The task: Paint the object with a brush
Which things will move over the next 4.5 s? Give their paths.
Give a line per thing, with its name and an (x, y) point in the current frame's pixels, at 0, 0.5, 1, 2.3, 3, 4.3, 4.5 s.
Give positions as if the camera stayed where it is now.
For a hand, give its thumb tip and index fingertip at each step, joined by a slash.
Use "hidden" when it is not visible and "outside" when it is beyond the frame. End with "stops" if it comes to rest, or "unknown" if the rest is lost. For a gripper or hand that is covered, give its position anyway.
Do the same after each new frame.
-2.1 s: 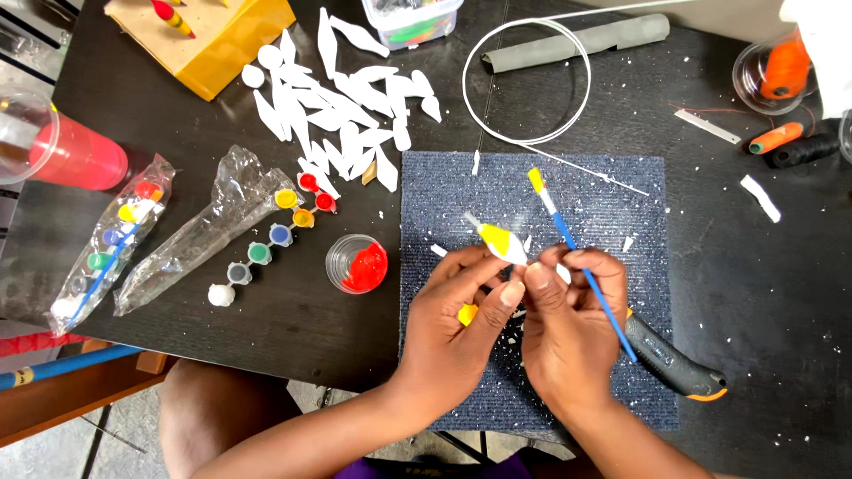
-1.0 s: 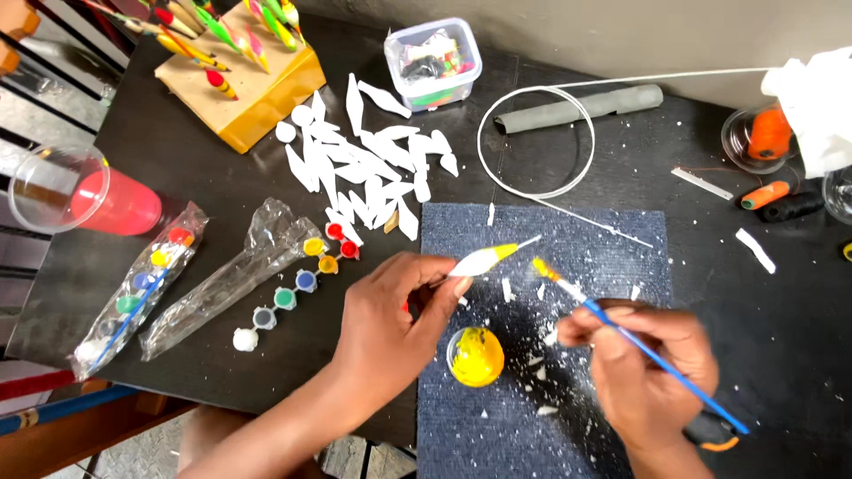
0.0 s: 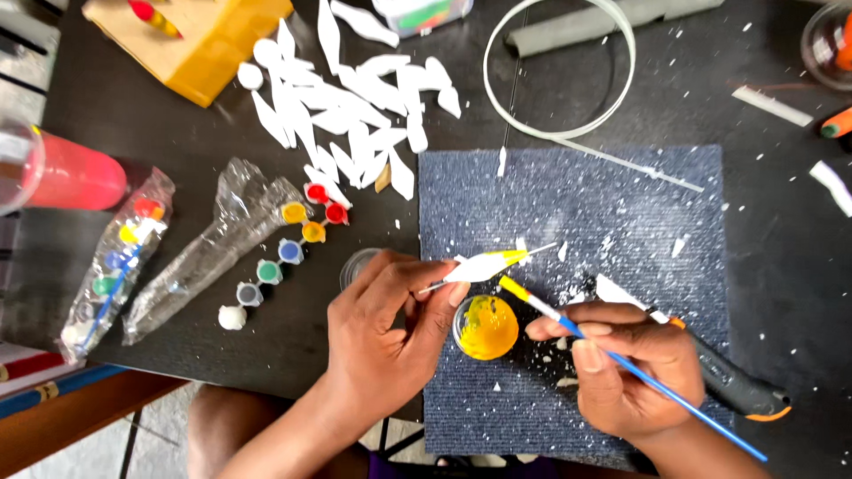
blue-handled paintbrush: (630, 366) (627, 354) (632, 355) (638, 353) (635, 355) (639, 342) (634, 345)
right hand: (585, 342)/(593, 349) (580, 329)/(568, 339) (585, 329)/(576, 336) (591, 320)/(565, 320) (586, 324)/(553, 318) (593, 326)/(591, 314) (586, 330)/(590, 318)

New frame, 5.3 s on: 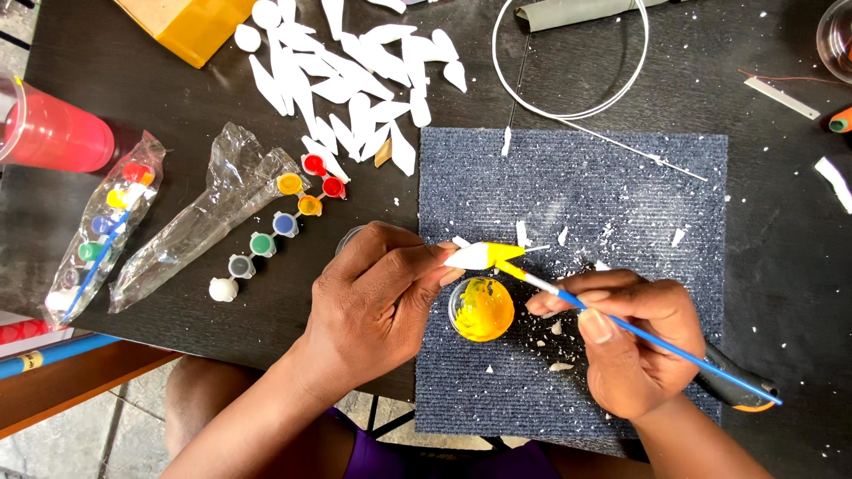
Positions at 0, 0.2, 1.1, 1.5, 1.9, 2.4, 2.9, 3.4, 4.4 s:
blue-handled paintbrush: (638, 331) (636, 329) (628, 329) (628, 331) (625, 333) (625, 335) (623, 335) (621, 336) (618, 340)
left hand: (447, 266)/(449, 250) (448, 266)/(448, 254) (453, 269)/(447, 258) (450, 268)/(446, 261) (448, 268)/(446, 261) (447, 269)/(448, 263) (446, 269)/(443, 267) (445, 269)/(440, 273) (443, 271)/(433, 281)
right hand: (590, 318)/(592, 306) (588, 313)/(589, 301) (579, 314)/(570, 302) (582, 318)/(582, 307) (576, 318)/(570, 303) (578, 322)/(580, 305) (579, 322)/(583, 309) (574, 321)/(558, 307) (566, 322)/(568, 309)

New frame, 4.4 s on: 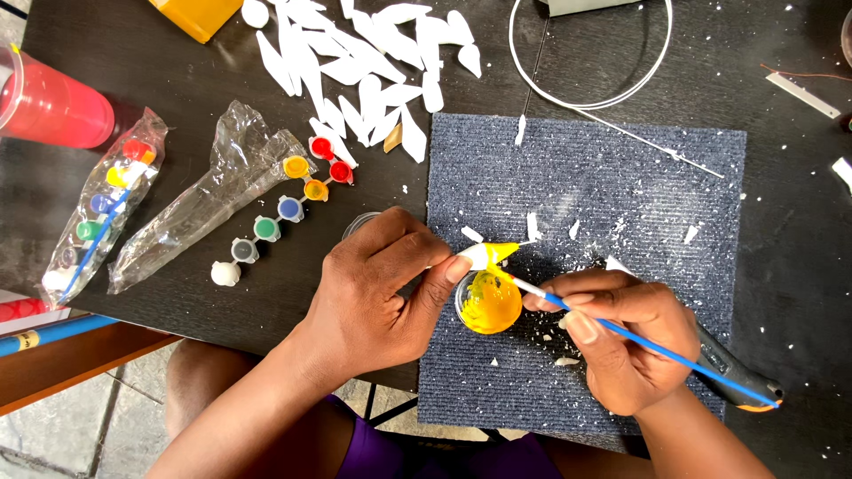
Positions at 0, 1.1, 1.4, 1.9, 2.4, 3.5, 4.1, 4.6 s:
blue-handled paintbrush: (632, 337) (635, 335) (632, 338) (633, 338) (632, 338) (627, 346) (621, 350) (645, 321)
left hand: (458, 260)/(446, 271) (460, 257)/(442, 276) (459, 257)/(440, 281) (461, 256)/(430, 286) (459, 255)/(423, 291) (455, 249)/(410, 295) (459, 251)/(413, 293) (459, 257)/(448, 270)
right hand: (579, 316)/(581, 303) (587, 317)/(582, 303) (576, 317)/(570, 301) (584, 321)/(583, 304) (586, 319)/(590, 307) (574, 327)/(561, 312) (564, 333)/(563, 319) (601, 315)/(600, 302)

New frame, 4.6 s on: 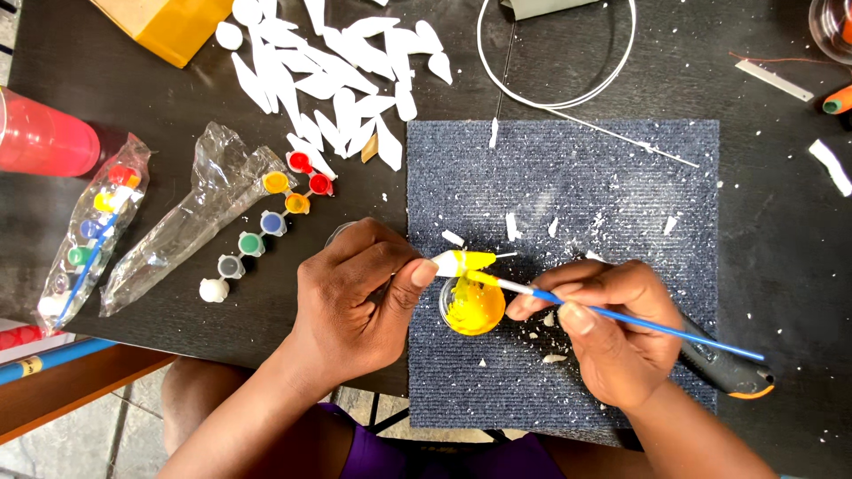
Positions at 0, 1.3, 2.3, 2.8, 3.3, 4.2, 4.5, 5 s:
blue-handled paintbrush: (614, 315) (610, 308) (621, 303) (620, 302) (640, 303) (628, 304) stops
left hand: (427, 263)/(421, 276) (425, 262)/(417, 278) (432, 269)/(435, 266) (435, 270)/(440, 257) (438, 267)/(444, 253) (431, 268)/(435, 260) (432, 267)/(442, 250) (438, 265)/(446, 247)
right hand: (572, 312)/(571, 299) (565, 303)/(564, 291) (572, 296)/(574, 284) (576, 297)/(568, 289) (590, 298)/(599, 286) (573, 294)/(555, 297) (583, 296)/(583, 284) (581, 298)/(584, 284)

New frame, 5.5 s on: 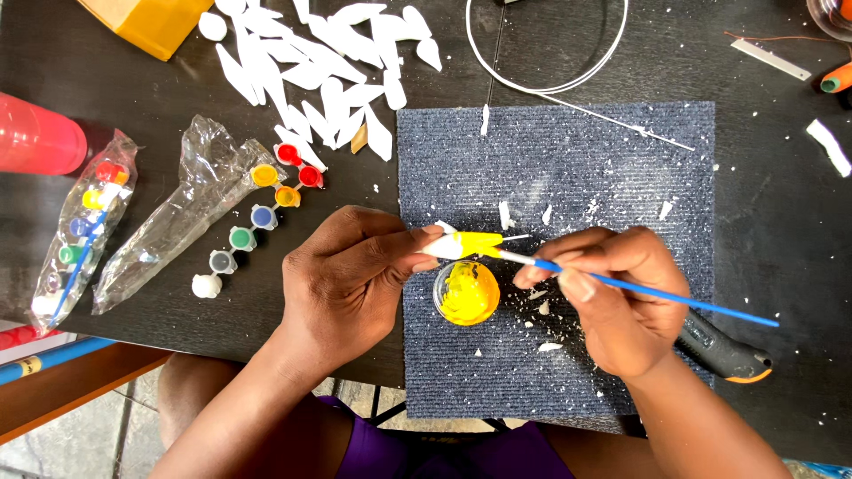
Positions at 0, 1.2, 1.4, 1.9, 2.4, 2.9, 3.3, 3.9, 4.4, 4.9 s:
right hand: (573, 280)/(576, 269) (562, 284)/(540, 282) (560, 284)/(534, 292) (574, 283)/(566, 272) (563, 279)/(555, 271) (561, 274)/(564, 263) (573, 283)/(574, 271) (568, 285)/(563, 278) (565, 281)/(565, 269) (562, 283)/(561, 271)

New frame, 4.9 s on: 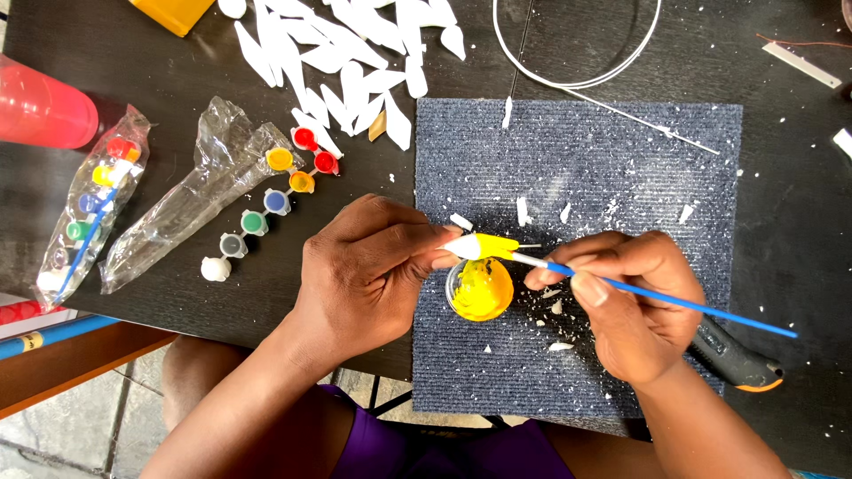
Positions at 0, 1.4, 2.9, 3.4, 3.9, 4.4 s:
blue-handled paintbrush: (642, 291) (637, 299) (628, 300) (629, 301) (625, 299) (634, 301)
white and yellow foam fishing float: (479, 246) (473, 248) (467, 248) (463, 252) (460, 250) (455, 248)
left hand: (450, 247)/(456, 237) (446, 249)/(446, 245) (439, 246)/(425, 262) (436, 244)/(414, 267) (425, 238)/(404, 274) (420, 231)/(417, 273)
right hand: (585, 282)/(584, 269) (584, 288)/(574, 281) (570, 287)/(552, 286) (573, 289)/(556, 286) (573, 291)/(566, 277) (579, 289)/(576, 276)

